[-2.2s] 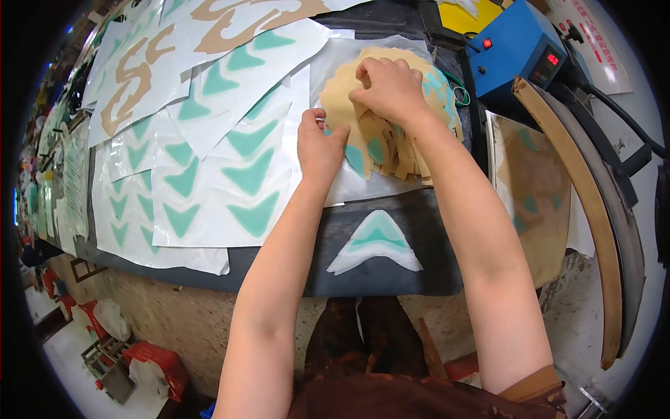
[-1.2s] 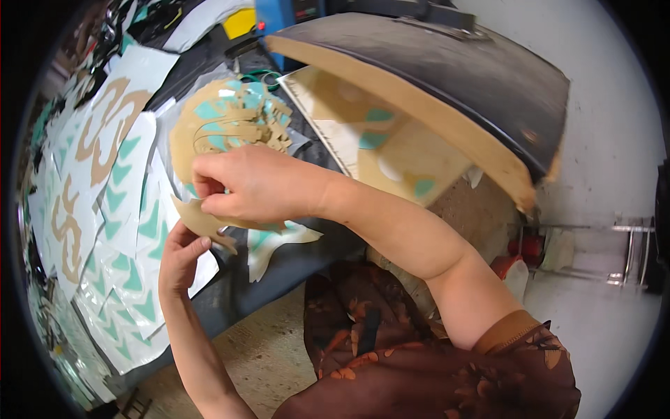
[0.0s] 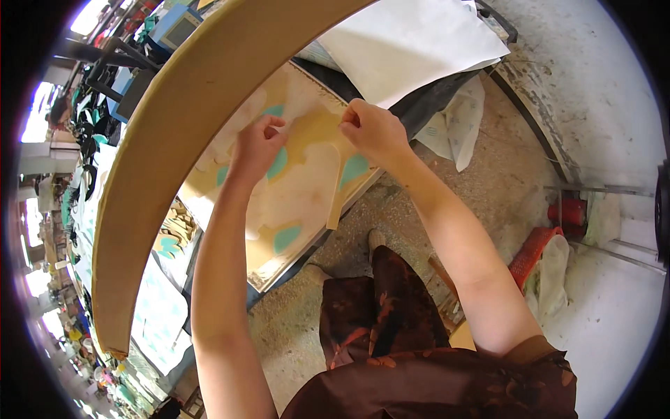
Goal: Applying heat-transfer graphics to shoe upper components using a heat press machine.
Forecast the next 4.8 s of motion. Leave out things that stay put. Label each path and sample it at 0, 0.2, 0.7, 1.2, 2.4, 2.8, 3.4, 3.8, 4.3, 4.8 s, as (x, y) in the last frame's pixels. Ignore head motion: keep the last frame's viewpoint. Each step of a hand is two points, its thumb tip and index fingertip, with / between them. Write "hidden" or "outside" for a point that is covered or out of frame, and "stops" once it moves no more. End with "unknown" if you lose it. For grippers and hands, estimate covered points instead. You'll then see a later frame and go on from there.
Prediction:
left hand: (281, 135)/(281, 127) (268, 136)/(268, 126) (281, 169)/(286, 155) (254, 178)/(260, 166) (268, 231)/(262, 220) (248, 249)/(241, 241) (251, 253)/(245, 244) (241, 256)/(234, 246) (216, 266)/(211, 257) (243, 239)/(240, 223)
right hand: (344, 127)/(351, 124) (350, 121)/(357, 118) (362, 205)/(348, 200) (334, 221)/(320, 212) (367, 143)/(351, 141) (370, 142)/(353, 139) (371, 139)/(355, 136) (375, 132)/(359, 131) (430, 165)/(422, 155) (442, 154)/(437, 144)

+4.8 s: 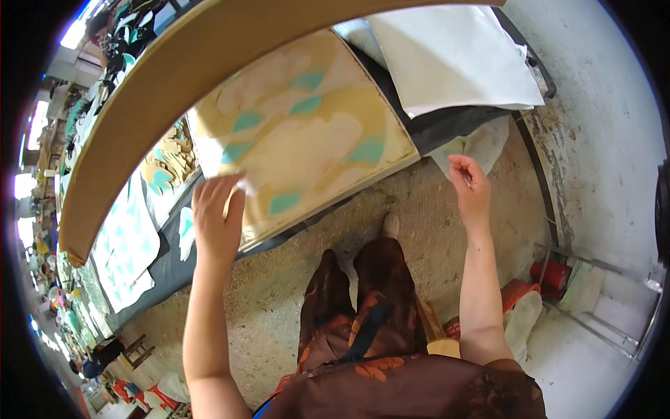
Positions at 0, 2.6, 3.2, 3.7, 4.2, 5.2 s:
translucent cover paper with blue print: hidden (434, 404) outside outside (293, 371) (280, 151)
left hand: (238, 192)/(241, 175) (378, 388)/(384, 390) (244, 417)/(228, 418) (262, 393)/(245, 377) (197, 286)/(191, 265) (166, 172)/(171, 173)
right hand: (453, 171)/(451, 161) (526, 335)/(521, 326) (505, 300)/(503, 277) (513, 258)/(507, 246) (476, 135)/(465, 131) (368, 36)/(371, 45)

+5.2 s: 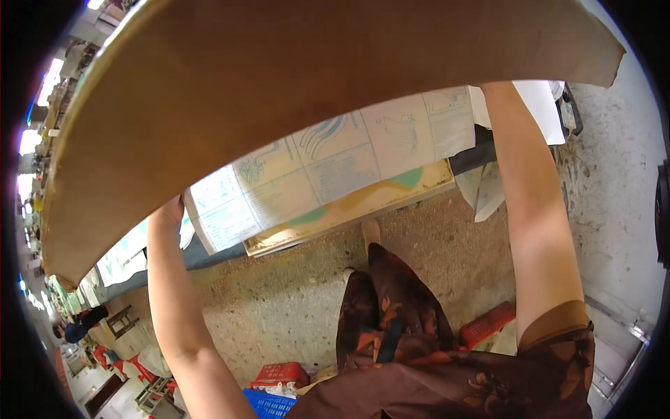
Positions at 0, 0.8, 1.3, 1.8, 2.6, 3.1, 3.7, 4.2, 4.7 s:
translucent cover paper with blue print: (330, 157) (327, 119) (128, 114) (341, 123) (341, 154) (206, 169) stops
heat press upper platen with lever handle: (293, 68) (293, 68) (293, 68) (293, 68) (293, 68) (293, 68) (309, 45) (285, 55) (314, 115)
left hand: (180, 147)/(185, 147) (185, 178)/(186, 167) (105, 151)/(115, 132) (160, 183)/(166, 169) (210, 221)/(209, 205) (185, 235)/(183, 223) unknown
right hand: (430, 41)/(428, 50) (455, 57)/(451, 64) (491, 7)/(483, 11) (484, 62)/(467, 54) (464, 105)/(463, 94) (510, 102)/(506, 99) unknown

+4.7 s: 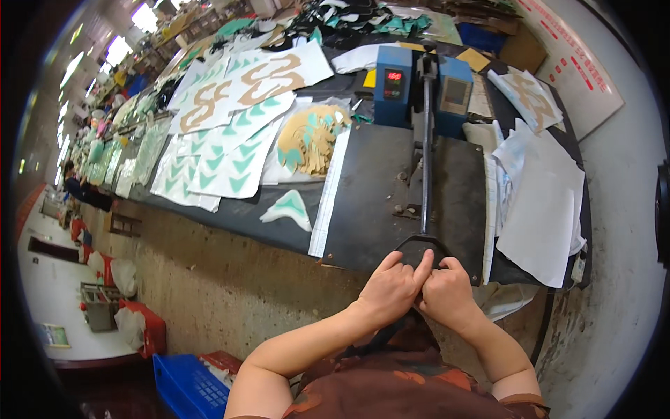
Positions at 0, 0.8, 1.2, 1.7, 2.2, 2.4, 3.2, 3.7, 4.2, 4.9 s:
heat press upper platen with lever handle: (408, 199) (404, 194) (412, 196) (398, 197) (386, 182) stops
white glossy backing sheet: (256, 117) (256, 117) (256, 117) (256, 117) (256, 117) (256, 124) (264, 112) (260, 120) (262, 142) (240, 185)
left hand: (413, 281)/(429, 249) (391, 296)/(408, 276) (261, 291)/(265, 280) (214, 239)/(219, 235) (223, 153)/(225, 155) (229, 143)/(230, 145) (230, 118)/(234, 120) (228, 123)/(235, 125) (220, 138)/(230, 138) (185, 190)/(197, 184)
right hand: (421, 291)/(427, 287) (415, 291)/(417, 275) (424, 248)/(425, 251) (476, 254)/(477, 253) (501, 276)/(504, 273) (501, 280)/(501, 278) (284, 152)/(287, 153) (261, 103)/(267, 107) (242, 125)/(262, 126) (248, 191)/(261, 187)

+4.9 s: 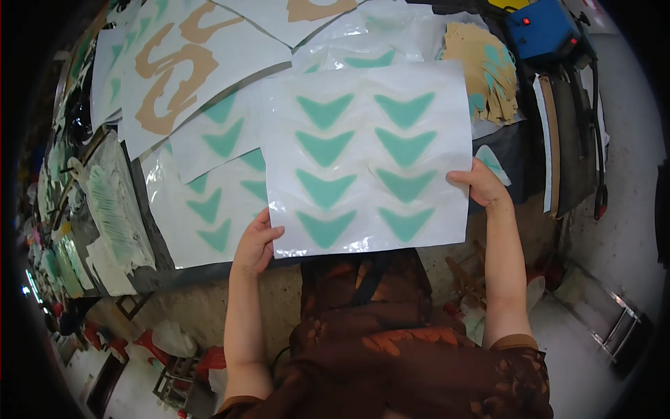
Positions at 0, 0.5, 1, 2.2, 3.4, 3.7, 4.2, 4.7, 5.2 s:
white glossy backing sheet: (366, 162) (368, 154) (359, 146) stops
teal chevron piece: (326, 228) (326, 228) (326, 228) (365, 78) (400, 118) (403, 131) (404, 148) (406, 147) (370, 128)
teal chevron piece: (326, 189) (326, 189) (326, 189) (326, 189) (326, 189) (326, 189) (379, 110) (382, 110) (375, 121)
left hand: (283, 232)/(283, 204) (258, 114)/(269, 90) (290, 75)/(290, 64) (355, 66)/(351, 68) (359, 53)/(357, 55) (395, 132)/(393, 127) (389, 149)/(385, 142) (388, 146)/(389, 136) (374, 125)/(372, 105)
right hand: (451, 177)/(442, 159) (418, 241)/(412, 225) (376, 184)/(364, 171) (376, 65)/(377, 59) (420, 87)/(419, 81) (411, 98)/(407, 92) (384, 86)/(384, 84) (385, 93)/(384, 90) (399, 101)/(398, 99)

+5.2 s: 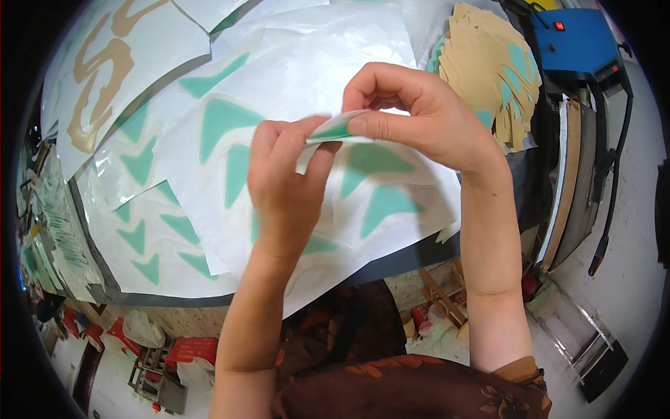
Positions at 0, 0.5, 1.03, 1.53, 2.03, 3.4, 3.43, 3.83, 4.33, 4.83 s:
teal chevron piece: (325, 141) (360, 239) (363, 214) (381, 277) (362, 240) (253, 223) (252, 223) (253, 221) (232, 284) (257, 237)
teal chevron piece: (337, 128) (360, 239) (363, 215) (382, 278) (363, 242) (248, 225) (247, 225) (246, 223) (225, 286) (252, 238)
teal chevron piece: (368, 162) (359, 163) (365, 163) (380, 275) (362, 240) (256, 222) (254, 222) (255, 220) (242, 282) (260, 236)
teal chevron piece: (386, 205) (386, 205) (386, 205) (376, 213) (381, 207) (253, 223) (252, 223) (252, 221) (229, 285) (256, 237)
teal chevron piece: (223, 119) (223, 119) (223, 119) (223, 119) (223, 119) (229, 118) (229, 119) (227, 119) (215, 271) (250, 237)
teal chevron piece: (238, 168) (238, 168) (238, 168) (238, 168) (238, 168) (238, 168) (238, 168) (238, 168) (238, 168) (256, 161)
left hand: (322, 149)/(318, 119) (351, 248)/(344, 236) (346, 227)/(343, 215) (363, 296)/(364, 286) (348, 248)/(346, 230) (245, 233)/(236, 180) (246, 232)/(235, 178) (245, 229)/(233, 174) (222, 286)/(214, 279) (250, 245)/(241, 228)
right hand: (362, 119)/(361, 114) (370, 145)/(373, 134) (399, 150)/(401, 149) (395, 221)/(393, 209) (394, 204)/(395, 189) (245, 96)/(258, 85) (244, 97)/(257, 85) (234, 94)/(247, 86) (228, 248)/(228, 237) (261, 148)/(267, 128)

